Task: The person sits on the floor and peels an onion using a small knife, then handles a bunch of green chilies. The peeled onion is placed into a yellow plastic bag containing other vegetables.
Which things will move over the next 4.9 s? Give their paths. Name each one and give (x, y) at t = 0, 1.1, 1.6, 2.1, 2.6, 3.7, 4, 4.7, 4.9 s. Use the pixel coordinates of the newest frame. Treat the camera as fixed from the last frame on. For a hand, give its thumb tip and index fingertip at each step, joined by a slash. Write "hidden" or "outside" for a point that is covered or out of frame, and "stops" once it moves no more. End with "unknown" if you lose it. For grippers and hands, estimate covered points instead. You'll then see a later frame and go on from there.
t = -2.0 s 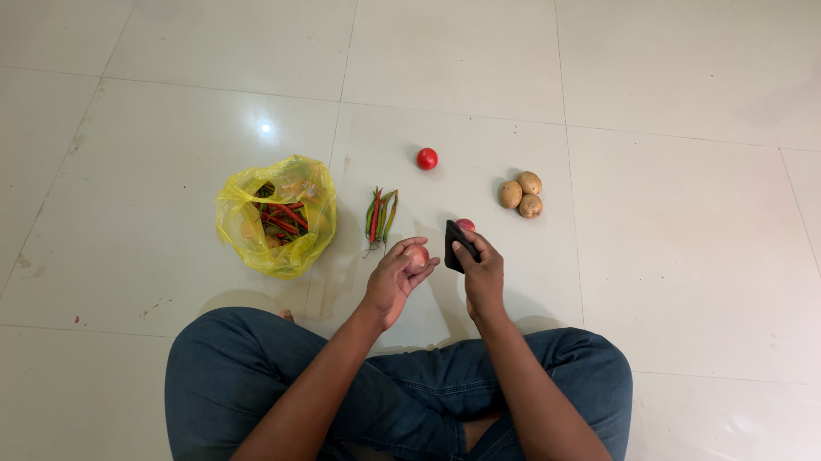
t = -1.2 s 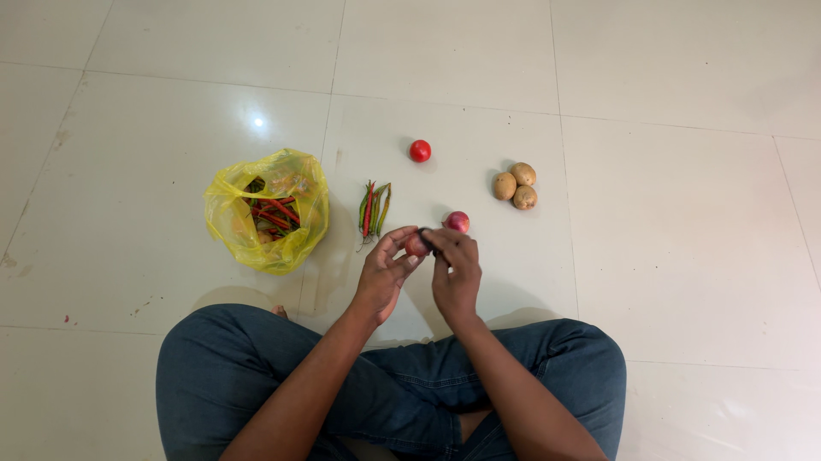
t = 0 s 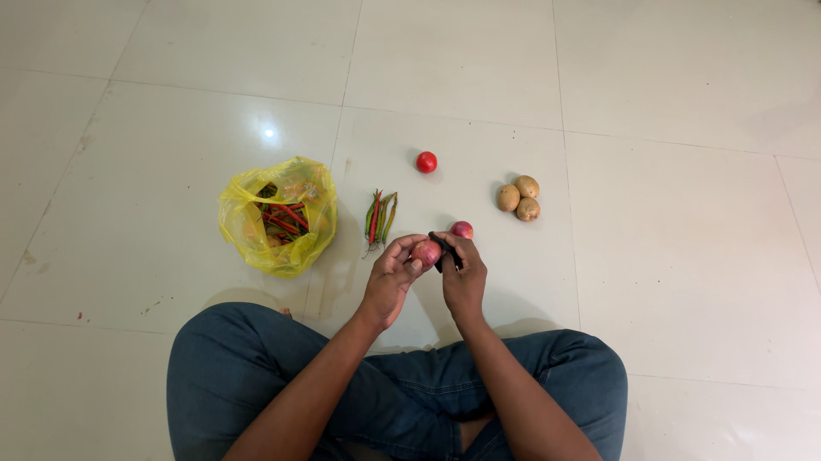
folded black cloth: (445, 251) (443, 259) (441, 257) (434, 254) (444, 257) (423, 254) (438, 256) (437, 258) (424, 252)
right hand: (445, 254)/(439, 236) (445, 258)/(436, 243) (446, 258)/(437, 242) (440, 258)/(430, 245) (445, 254)/(439, 233) (437, 265)/(421, 252) (443, 255)/(435, 237) (440, 255)/(434, 237) (435, 262)/(426, 246)

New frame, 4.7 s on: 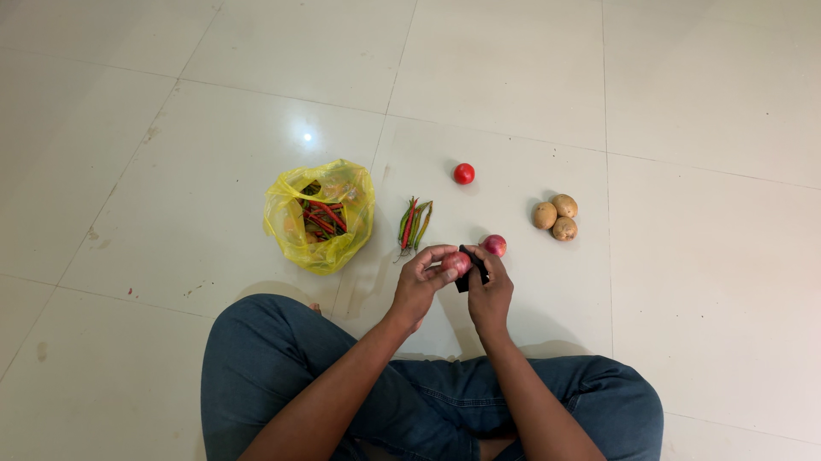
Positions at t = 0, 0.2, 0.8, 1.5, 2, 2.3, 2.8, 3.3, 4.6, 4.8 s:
right hand: (474, 267)/(469, 248) (469, 273)/(462, 256) (467, 276)/(457, 259) (467, 274)/(458, 257) (475, 268)/(469, 250) (474, 270)/(469, 255) (474, 267)/(467, 252) (468, 277)/(458, 260) (467, 279)/(457, 263) (475, 268)/(471, 253)

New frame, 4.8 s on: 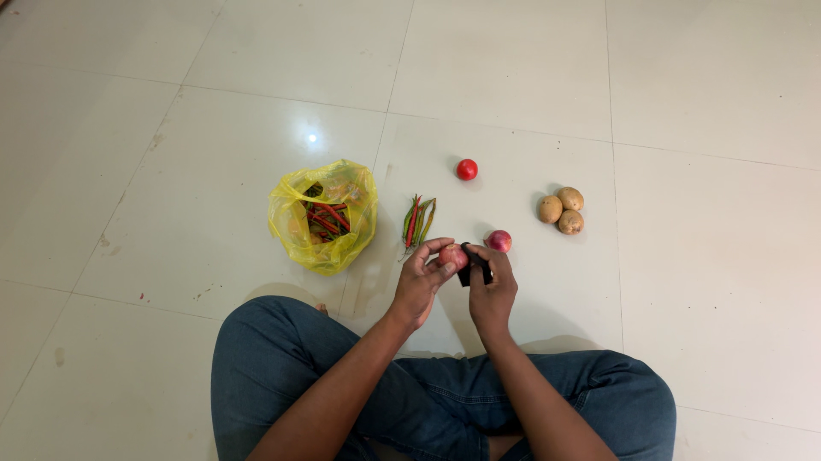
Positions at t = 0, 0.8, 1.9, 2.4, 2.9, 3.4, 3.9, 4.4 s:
pale red onion: (453, 257) (448, 259) (456, 262) (448, 260) (439, 259) (428, 263) stops
left hand: (453, 265)/(451, 241) (454, 270)/(450, 244) (456, 275)/(455, 251) (452, 270)/(451, 246) (439, 256)/(443, 242) (452, 261)/(440, 258) (453, 263)/(439, 247) (452, 262)/(443, 256)

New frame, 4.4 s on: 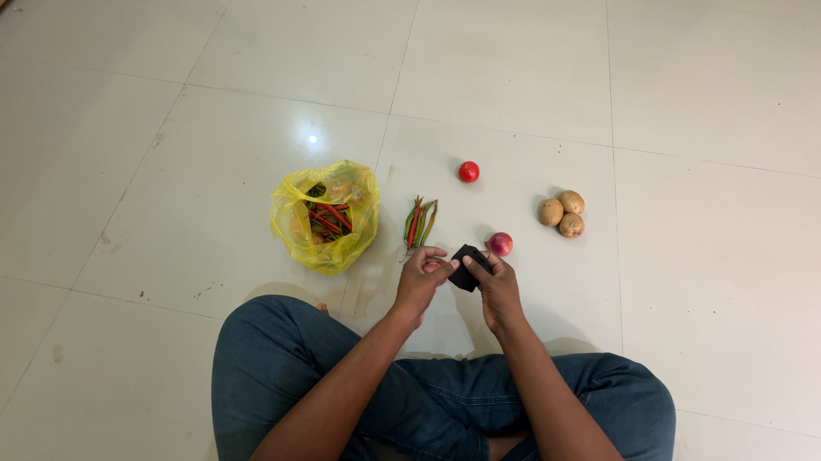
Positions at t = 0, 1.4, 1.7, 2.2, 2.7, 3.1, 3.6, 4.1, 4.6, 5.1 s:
pale red onion: (432, 266) (452, 261) (448, 255) (449, 258) (453, 262) (456, 265) (452, 263) (445, 249) (454, 261) (457, 263)
left hand: (454, 264)/(446, 257) (462, 271)/(454, 250) (454, 262)/(448, 246) (461, 268)/(458, 243) (462, 286)/(462, 251) (459, 270)/(455, 246) (461, 273)/(458, 249) (453, 257)/(443, 235) (463, 277)/(456, 246) (458, 264)/(460, 248)
right hand: (468, 258)/(468, 258) (477, 270)/(468, 249) (475, 276)/(463, 255) (473, 269)/(467, 250) (474, 286)/(455, 269) (476, 270)/(465, 250) stops

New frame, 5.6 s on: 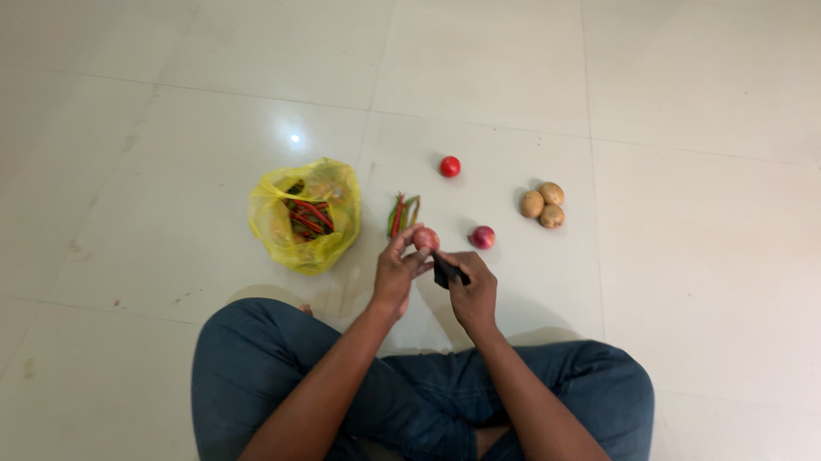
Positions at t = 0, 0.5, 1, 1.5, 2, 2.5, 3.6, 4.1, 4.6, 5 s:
pale red onion: (426, 239) (432, 249) (427, 240) (443, 254) (439, 252) (434, 247) (441, 262) (437, 256) (426, 243) (432, 251)
folded black cloth: (446, 270) (444, 260) (444, 272) (461, 260) (452, 267) (451, 270) (455, 263) (448, 260) (446, 269) (448, 258)
left hand: (427, 251)/(421, 228) (433, 251)/(434, 234) (430, 254)/(424, 226) (440, 260)/(442, 236) (444, 262)/(438, 236) (438, 257)/(430, 233) (442, 277)/(444, 246) (442, 270)/(443, 243) (430, 251)/(421, 231) (436, 255)/(435, 238)
right hand: (454, 273)/(445, 252) (453, 263)/(444, 244) (450, 276)/(441, 253) (464, 261)/(458, 238) (457, 273)/(453, 250) (457, 274)/(450, 252) (461, 264)/(451, 245) stops

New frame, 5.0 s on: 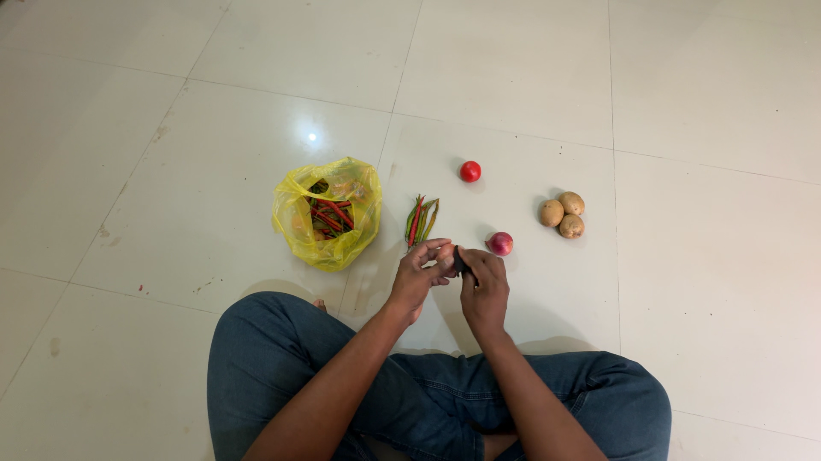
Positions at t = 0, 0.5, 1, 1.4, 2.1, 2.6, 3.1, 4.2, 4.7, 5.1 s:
folded black cloth: (462, 264) (456, 272) (468, 265) (463, 265) (463, 269) (466, 266) (478, 261) (457, 273) stops
left hand: (450, 260)/(448, 243) (442, 259)/(434, 233) (452, 267)/(453, 244) (448, 263)/(447, 241) (450, 268)/(449, 240) (450, 265)/(447, 237) (457, 274)/(460, 245) (440, 259)/(432, 233) (449, 264)/(448, 247) (448, 268)/(445, 239)

